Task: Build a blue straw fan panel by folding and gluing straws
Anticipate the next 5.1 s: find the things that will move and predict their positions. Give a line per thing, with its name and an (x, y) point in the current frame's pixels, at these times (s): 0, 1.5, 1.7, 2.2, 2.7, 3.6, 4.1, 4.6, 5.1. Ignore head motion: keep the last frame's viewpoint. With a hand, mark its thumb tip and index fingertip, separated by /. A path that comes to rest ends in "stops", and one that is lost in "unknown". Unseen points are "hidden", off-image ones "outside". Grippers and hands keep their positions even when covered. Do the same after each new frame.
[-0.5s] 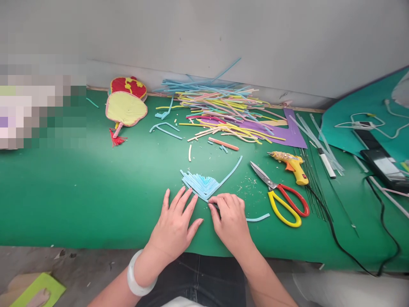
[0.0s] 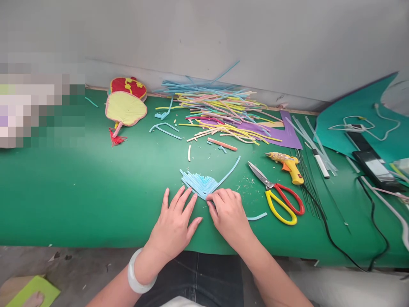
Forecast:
long bent blue straw: (252, 218) (229, 174) (225, 173) (210, 195) (210, 193) (210, 193) (211, 192) (235, 168) (208, 194)
left hand: (198, 216)/(198, 196) (199, 215)/(198, 198) (199, 215)/(199, 198) (197, 215)/(198, 196) (197, 215)/(196, 194) (197, 213)/(196, 192) (203, 218)/(200, 190) (211, 224)/(206, 194) unknown
right hand: (210, 201)/(208, 202) (206, 200)/(207, 207) (206, 199)/(206, 205) (221, 182)/(219, 183) (222, 185)/(222, 183) (224, 182)/(223, 182) (229, 176)/(226, 175) (214, 189)/(203, 182) (213, 189)/(203, 184)

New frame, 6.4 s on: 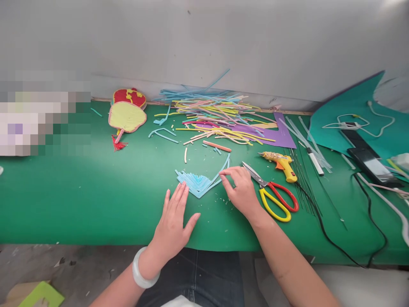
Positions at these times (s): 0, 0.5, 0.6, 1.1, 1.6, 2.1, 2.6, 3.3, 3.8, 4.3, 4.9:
blue straw fan panel: (196, 183) (196, 183) (196, 183) (196, 183) (201, 185) (199, 189) (203, 183) (201, 181) (187, 195) (167, 284) outside
long bent blue straw: (205, 192) (210, 206) stops
yellow hot glue gun: (282, 162) (282, 162) (282, 162) (282, 162) (282, 162) (282, 162) (282, 162) (278, 159) (277, 162) (370, 165) outside
left hand: (195, 212)/(190, 187) (196, 204)/(202, 187) (195, 203)/(202, 188) (189, 200)/(198, 183) (202, 182)/(199, 174) (199, 187)/(197, 182) (205, 180)/(198, 175) (206, 180)/(196, 180) (193, 194)/(190, 187) (173, 292)/(175, 259) outside
right hand: (223, 178)/(220, 177) (207, 199)/(199, 188) (207, 199)/(199, 189) (204, 207)/(197, 197) (204, 209)/(201, 205) (201, 198)/(206, 195) (208, 194)/(210, 192) (289, 162)/(291, 160) (281, 165)/(286, 163) (347, 170)/(342, 169) outside

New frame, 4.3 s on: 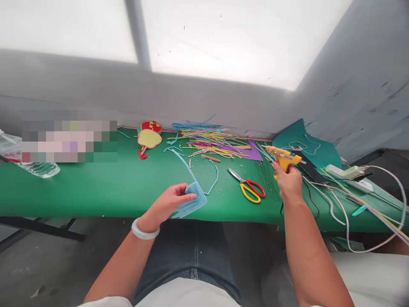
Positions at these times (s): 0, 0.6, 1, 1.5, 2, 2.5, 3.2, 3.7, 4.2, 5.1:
blue straw fan panel: (193, 200) (196, 226) (204, 221) (209, 224) (211, 228) (211, 224) (207, 220) (205, 218) (198, 192) (201, 178)
yellow hot glue gun: (286, 159) (265, 213) (262, 223) (259, 227) (258, 224) (255, 222) (249, 215) (244, 212) (247, 190) (230, 176)
left hand: (198, 194)/(195, 196) (201, 220)/(199, 218) (210, 212)/(210, 208) (216, 215)/(215, 210) (218, 219)/(214, 217) (215, 218)/(210, 219) (210, 216)/(206, 217) (208, 213)/(206, 213) (204, 188)/(201, 190) (201, 177)/(204, 171)
right hand: (273, 160)/(276, 162) (249, 219)/(247, 213) (253, 227)/(241, 223) (248, 233)/(237, 228) (252, 228)/(237, 232) (247, 226)/(237, 232) (243, 219)/(235, 229) (238, 217)/(231, 228) (242, 194)/(236, 207) (226, 180)/(223, 187)

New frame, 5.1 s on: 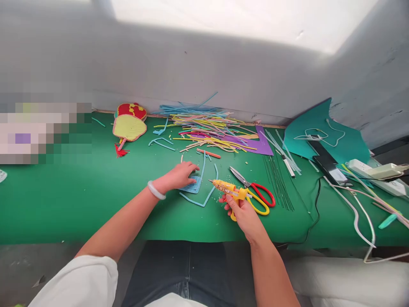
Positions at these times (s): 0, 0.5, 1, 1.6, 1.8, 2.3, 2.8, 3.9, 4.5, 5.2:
left hand: (194, 182)/(199, 173) (193, 184)/(202, 184) (194, 188)/(192, 179) (195, 187)/(195, 180) (197, 185)/(194, 185) (198, 187)/(194, 188) (198, 187)/(193, 189) (196, 185)/(195, 186) (195, 183)/(192, 184) (194, 181)/(192, 182)
right hand: (227, 194)/(222, 198) (224, 194)/(218, 198) (223, 192)/(216, 199) (224, 193)/(216, 199) (230, 192)/(218, 200) (233, 192)/(218, 204) (231, 191)/(217, 204) (230, 193)/(217, 208) stops

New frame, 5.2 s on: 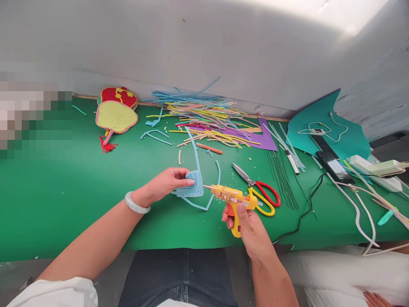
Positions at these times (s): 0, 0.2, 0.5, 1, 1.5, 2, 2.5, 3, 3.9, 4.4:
yellow hot glue gun: (236, 198) (236, 198) (236, 199) (237, 199) (236, 201) (235, 203) (235, 203) (233, 205) (230, 205) (228, 204)
left hand: (196, 183)/(193, 182) (196, 182)/(193, 181) (194, 179)/(192, 179) (194, 179)/(192, 180) (194, 176)/(192, 177) (194, 176)/(191, 175) (193, 176)/(192, 174) (193, 175)/(193, 172) stops
right hand: (240, 201)/(224, 214) (239, 200)/(224, 214) (239, 202)/(224, 216) (239, 202)/(224, 216) (238, 205)/(224, 219) (234, 209)/(222, 218) (233, 210)/(223, 219) (230, 212)/(221, 220) (227, 211)/(219, 221) (226, 211)/(218, 224)

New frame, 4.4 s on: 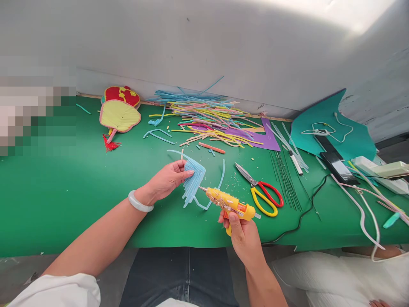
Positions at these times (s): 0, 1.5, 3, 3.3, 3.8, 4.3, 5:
yellow hot glue gun: (231, 204) (227, 206) (227, 207) (229, 205) (233, 202) (237, 199) (287, 160)
right hand: (229, 211)/(220, 223) (225, 214)/(218, 226) (225, 214)/(219, 229) (226, 211)/(221, 225) (231, 208)/(223, 220) (236, 205)/(226, 219) (286, 161)/(280, 169)

